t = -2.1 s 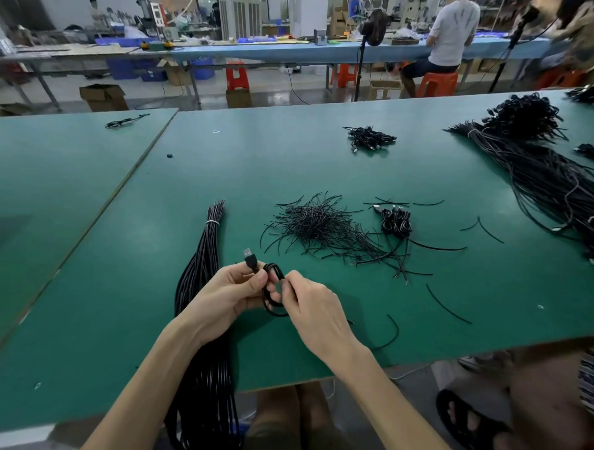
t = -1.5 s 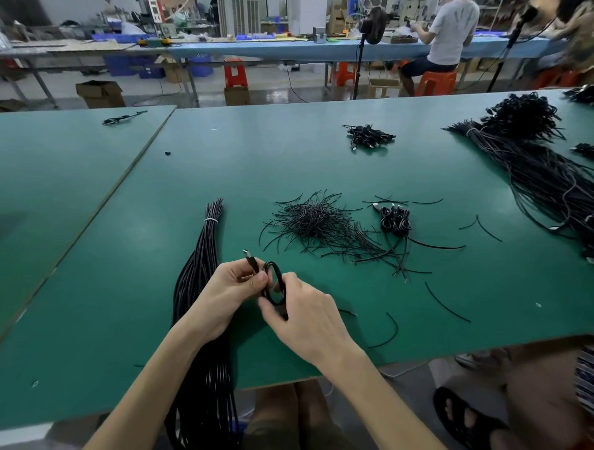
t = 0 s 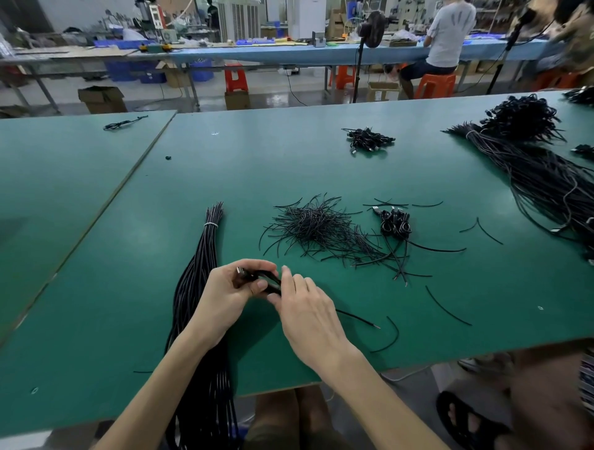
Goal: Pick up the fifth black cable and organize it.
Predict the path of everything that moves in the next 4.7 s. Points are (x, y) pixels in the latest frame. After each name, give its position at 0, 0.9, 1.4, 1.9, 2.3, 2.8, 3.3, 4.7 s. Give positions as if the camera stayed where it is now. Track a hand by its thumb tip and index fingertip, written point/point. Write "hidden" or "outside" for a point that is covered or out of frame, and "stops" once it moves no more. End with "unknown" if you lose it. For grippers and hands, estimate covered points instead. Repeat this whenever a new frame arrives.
coiled black USB cable: (265, 280) (268, 283) (279, 264) (330, 245) (331, 248) (315, 250) (295, 260) (296, 264)
black twist tie: hidden hidden hidden hidden (310, 239) (311, 261) hidden hidden
left hand: (264, 283)/(272, 269) (264, 283)/(271, 273) (279, 270)/(286, 260) (313, 243)/(319, 238) (308, 235)/(308, 234) (311, 266)/(306, 261) (305, 273)/(314, 252) (304, 281)/(313, 257)
right hand: (273, 289)/(284, 263) (266, 294)/(282, 306) (284, 275)/(289, 301) (329, 256)/(323, 285) (332, 256)/(326, 284) (317, 260)/(306, 286) (301, 270)/(291, 295) (304, 269)/(285, 291)

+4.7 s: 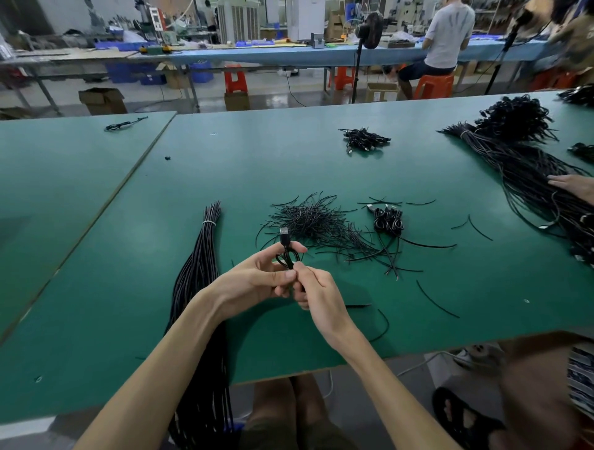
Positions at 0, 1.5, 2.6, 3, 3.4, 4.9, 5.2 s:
coiled black USB cable: (290, 259) (291, 259) (283, 266) (279, 260) (280, 261) (306, 255) (306, 255)
left hand: (298, 276)/(307, 253) (295, 266)/(287, 278) (295, 273)/(291, 274) (289, 266)/(288, 270) (288, 271)/(288, 268) (298, 265)/(295, 258) (301, 265)/(299, 259)
right hand: (297, 264)/(279, 285) (301, 260)/(304, 291) (292, 261)/(290, 294) (283, 262)/(286, 296) (290, 262)/(283, 284) (316, 250)/(307, 277) (318, 252)/(311, 279)

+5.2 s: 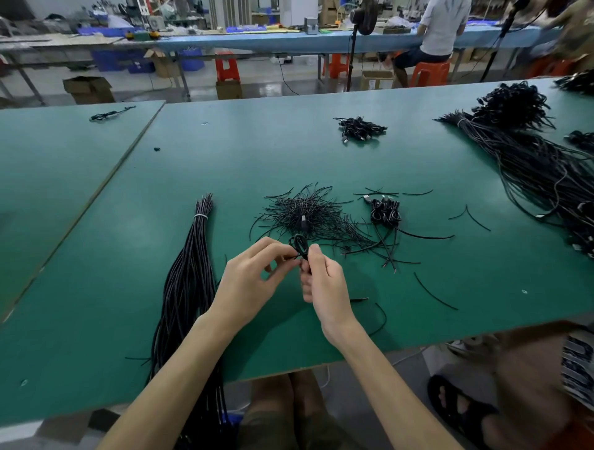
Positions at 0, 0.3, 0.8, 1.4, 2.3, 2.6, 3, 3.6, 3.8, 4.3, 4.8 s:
coiled black USB cable: (301, 249) (299, 250) (295, 249) (298, 251) (297, 255) (289, 266) (291, 259) (282, 249) (294, 260) (298, 252) (288, 250)
black twist tie: (300, 258) (299, 261) hidden hidden (287, 255) hidden hidden hidden hidden hidden hidden
left hand: (296, 259)/(293, 253) (297, 257)/(289, 260) (291, 250)/(289, 265) (298, 260)/(296, 270) (287, 255)/(287, 258) (285, 253)/(284, 260) (282, 251)/(280, 259) (272, 241)/(273, 246) (278, 250)/(279, 254) (285, 250)/(284, 257) (278, 244)/(278, 249)
right hand: (312, 245)/(306, 273) (311, 246)/(305, 278) (306, 246)/(297, 275) (308, 246)/(299, 251) (313, 239)/(296, 271) (293, 249)/(294, 267) (290, 261)/(295, 250) (301, 251)/(298, 256) (309, 241)/(283, 277) (293, 261)/(298, 250) (292, 258)/(298, 245)

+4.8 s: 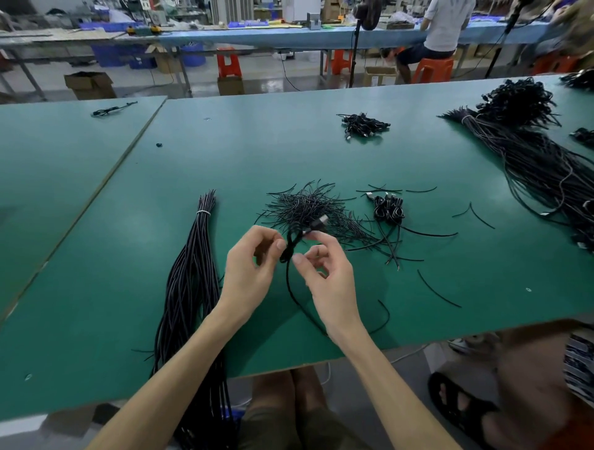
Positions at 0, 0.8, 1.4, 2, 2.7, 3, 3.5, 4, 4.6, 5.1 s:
coiled black USB cable: (291, 247) (298, 266) (277, 251) (282, 256) (295, 255) (292, 259) (280, 264) (295, 253) (294, 250) (290, 255)
left hand: (280, 241)/(280, 247) (284, 249)/(286, 257) (264, 241)/(266, 245) (273, 249)/(276, 250) (272, 260)/(278, 260) (273, 264)/(277, 266) (270, 262)/(275, 264) (286, 250)/(285, 252) (296, 253)/(296, 254) (292, 252)/(294, 256)
right hand: (294, 255)/(301, 242) (299, 250)/(295, 236) (284, 268)/(273, 266) (283, 264)/(274, 273) (302, 243)/(284, 254) (291, 258)/(280, 253) (286, 273)/(273, 241) (286, 265)/(299, 234) (299, 258)/(304, 259) (288, 262)/(299, 260)

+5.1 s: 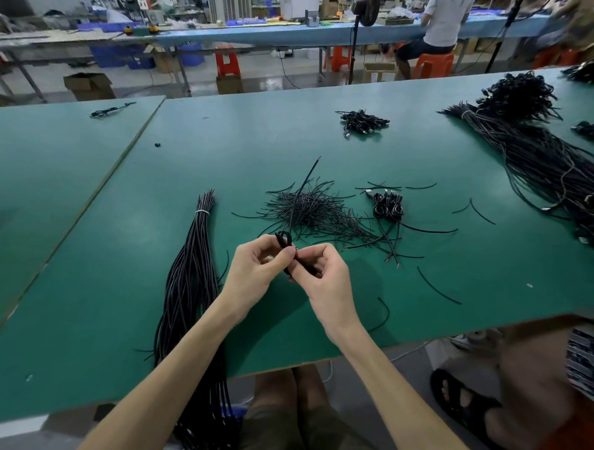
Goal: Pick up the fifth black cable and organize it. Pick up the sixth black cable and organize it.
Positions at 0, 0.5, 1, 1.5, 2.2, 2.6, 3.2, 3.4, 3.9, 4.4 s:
coiled black USB cable: (289, 252) (293, 255) (283, 259) (279, 249) (307, 251) (302, 225) (385, 205) (377, 203) stops
tied bundle of long black cables: (188, 293) (188, 293) (188, 293) (188, 293) (188, 293) (188, 293) (188, 293) (188, 293) (194, 313) (199, 311)
left hand: (291, 250)/(294, 253) (294, 253)/(298, 254) (285, 259)/(295, 250) (279, 243)/(282, 233) (270, 236)/(282, 222) (288, 228)/(293, 239) (378, 206)/(379, 211) (350, 206)/(363, 204) (217, 231)/(203, 223) (196, 232)/(186, 232)
right hand: (287, 259)/(299, 257) (288, 263)/(303, 250) (291, 274)/(294, 250) (279, 259)/(296, 246) (308, 253)/(310, 244) (309, 249)/(325, 235) (302, 268)/(308, 269) (300, 265)/(299, 261) (300, 258)/(296, 254) (301, 259)/(297, 255)

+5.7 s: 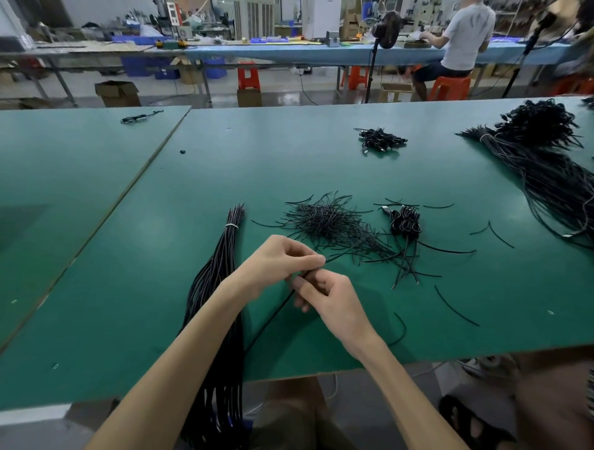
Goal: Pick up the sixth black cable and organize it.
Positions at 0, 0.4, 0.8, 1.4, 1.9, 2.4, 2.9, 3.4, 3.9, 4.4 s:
long black USB cable: (280, 307) (311, 324) (319, 322) (328, 314) (324, 316) (315, 306) (307, 301) (322, 253) (326, 226) (348, 233)
tied bundle of long black cables: (208, 297) (216, 319) (219, 290) (213, 287) (212, 303) (208, 303) (204, 274) stops
left hand: (323, 259)/(317, 270) (234, 265)/(204, 259) (227, 234)/(226, 220) (241, 226)/(207, 219) (214, 268)/(206, 240) (251, 241)/(237, 248) (306, 254)/(311, 267) (275, 213)/(288, 222) (300, 245)/(316, 268) (270, 224)/(293, 239)
right hand: (296, 279)/(294, 291) (342, 253)/(331, 272) (332, 257)/(322, 276) (328, 255)/(314, 262) (322, 263)/(312, 252) (325, 258)/(322, 241) (329, 253)/(324, 244) (326, 256)/(306, 280) (336, 251)/(316, 269) (332, 258)/(325, 267)

